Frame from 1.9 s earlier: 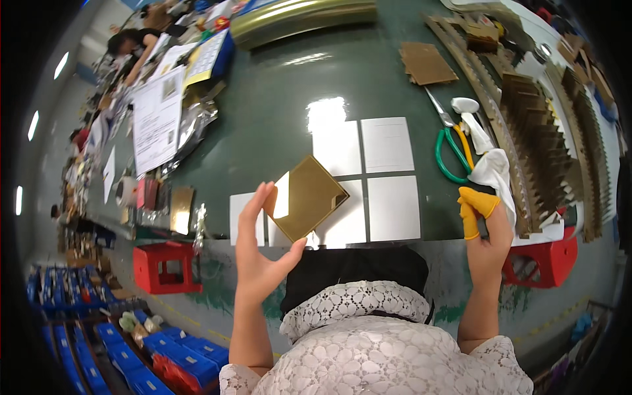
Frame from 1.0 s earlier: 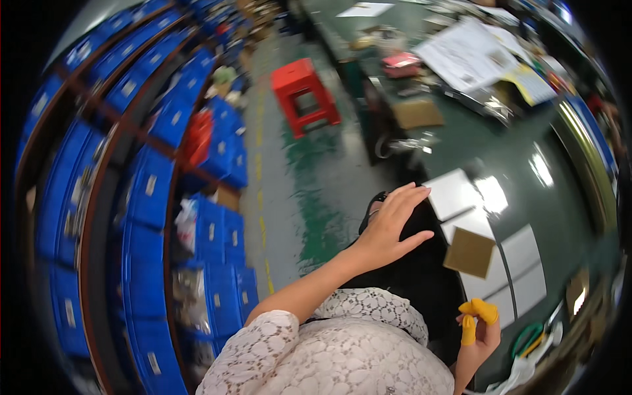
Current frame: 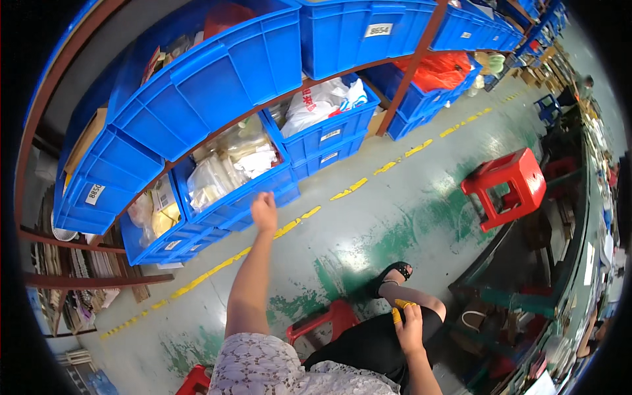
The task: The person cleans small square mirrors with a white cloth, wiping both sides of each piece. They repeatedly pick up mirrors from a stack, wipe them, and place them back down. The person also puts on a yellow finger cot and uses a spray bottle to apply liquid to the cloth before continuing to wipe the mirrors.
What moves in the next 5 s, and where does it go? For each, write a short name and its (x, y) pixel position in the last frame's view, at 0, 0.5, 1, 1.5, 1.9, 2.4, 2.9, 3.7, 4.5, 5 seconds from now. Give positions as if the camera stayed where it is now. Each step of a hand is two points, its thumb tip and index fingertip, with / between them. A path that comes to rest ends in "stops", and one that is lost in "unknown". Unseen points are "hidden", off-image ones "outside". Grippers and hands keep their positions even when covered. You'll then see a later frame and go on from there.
white wiping cloth: (257, 163) (259, 159) (341, 221) outside outside outside outside hidden hidden hidden
left hand: (272, 195)/(271, 199) (253, 169)/(249, 165) (322, 200)/(322, 186) (487, 373)/(492, 372) outside outside outside outside outside outside
right hand: (396, 317)/(402, 310) (391, 315)/(398, 309) (402, 308)/(397, 304) outside/(467, 381) outside outside outside unknown

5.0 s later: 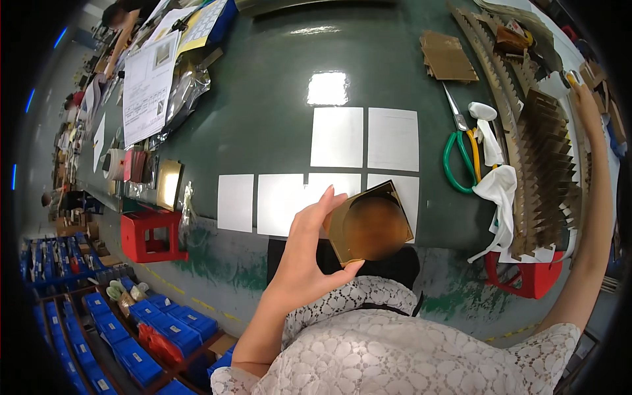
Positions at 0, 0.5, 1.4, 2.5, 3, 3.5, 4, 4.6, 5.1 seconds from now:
square gold mirror: (368, 224) (424, 235) (443, 223) (436, 230) (430, 230) (427, 236) (429, 242) (423, 241) (426, 239)
white wiping cloth: (570, 78) (576, 223) (428, 248) (433, 231) (432, 224) (442, 217) (485, 227) (472, 230) (470, 226)
left hand: (356, 261)/(330, 185) (392, 263)/(411, 200) (407, 247)/(436, 191) (401, 253)/(426, 200) (396, 256)/(421, 203) (394, 259)/(421, 211) (390, 268)/(413, 210) (387, 267)/(417, 211) (387, 266)/(420, 204)
right hand: (576, 90)/(572, 77) (566, 255)/(571, 231) (425, 273)/(427, 254) (426, 259)/(430, 246) (420, 254)/(427, 244) (431, 247)/(436, 239) (469, 258)/(473, 242) (462, 248)/(475, 216) (463, 253)/(464, 230)

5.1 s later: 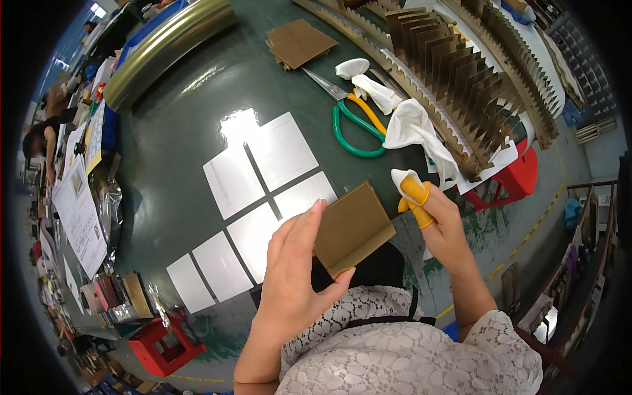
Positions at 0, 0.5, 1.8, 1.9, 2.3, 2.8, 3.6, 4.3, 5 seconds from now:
square gold mirror: (353, 229) (358, 240) (358, 254) (355, 257) (369, 282) (330, 193) (317, 212) (333, 216) (337, 219)
white wiping cloth: (405, 183) (396, 194) (403, 189) (394, 192) (383, 221) (390, 188) (368, 218) (398, 192) (378, 213)
left hand: (343, 271)/(321, 202) (346, 279)/(322, 203) (338, 291)/(329, 218) (338, 298)/(332, 223) (347, 318)/(360, 245) (339, 264)/(252, 210) (328, 254)/(264, 193) (334, 259)/(289, 192) (337, 260)/(302, 196)
right hand: (416, 211)/(401, 191) (408, 211)/(401, 203) (396, 196)/(381, 169) (385, 201)/(365, 179) (383, 245)/(353, 218) (368, 196)/(381, 158) (377, 242)/(369, 231) (406, 216)/(406, 212) (386, 238)/(375, 221)

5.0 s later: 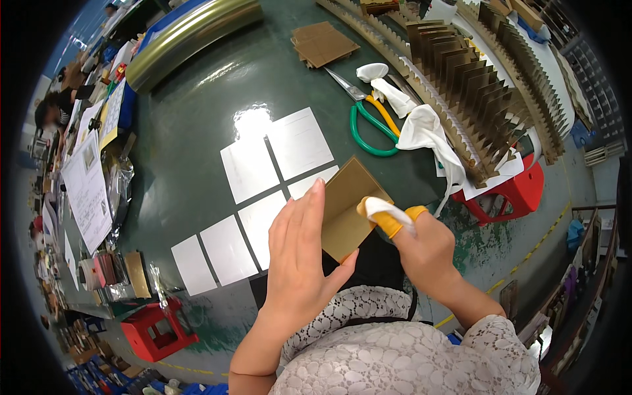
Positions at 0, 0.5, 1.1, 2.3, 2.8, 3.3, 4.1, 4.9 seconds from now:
square gold mirror: (350, 209) (352, 210) (350, 211) (359, 215) (354, 216) (357, 221) stops
white wiping cloth: (387, 210) (389, 209) (398, 192) (362, 223) (401, 184) (383, 193) (393, 181) (388, 181)
left hand: (344, 252)/(319, 181) (344, 253)/(326, 181) (344, 253)/(325, 187) (349, 256)/(334, 191) (348, 257)/(331, 191) (351, 261)/(335, 194) (353, 260)/(335, 193) (359, 262)/(349, 201)
right hand: (393, 235)/(383, 218) (395, 234)/(384, 216) (403, 219)/(401, 207) (371, 252)/(364, 234) (402, 212)/(398, 195) (389, 225)/(388, 212) (398, 211)/(396, 199) (397, 211)/(389, 190)

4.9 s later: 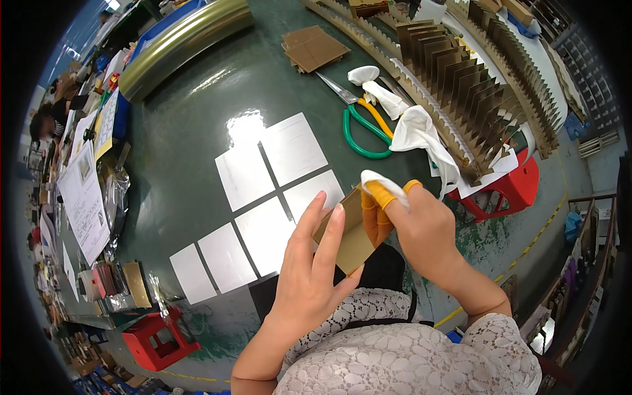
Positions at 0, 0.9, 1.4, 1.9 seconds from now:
square gold mirror: (354, 227) (354, 220) (343, 228) (326, 229)
white wiping cloth: (382, 184) (420, 183) (408, 203) (392, 206)
left hand: (356, 265)/(344, 206) (346, 262)/(320, 192) (348, 276)/(267, 195) (337, 279)/(252, 197)
right hand: (393, 212)/(384, 192) (428, 212)/(422, 197) (404, 209)/(399, 176) (385, 218)/(381, 180)

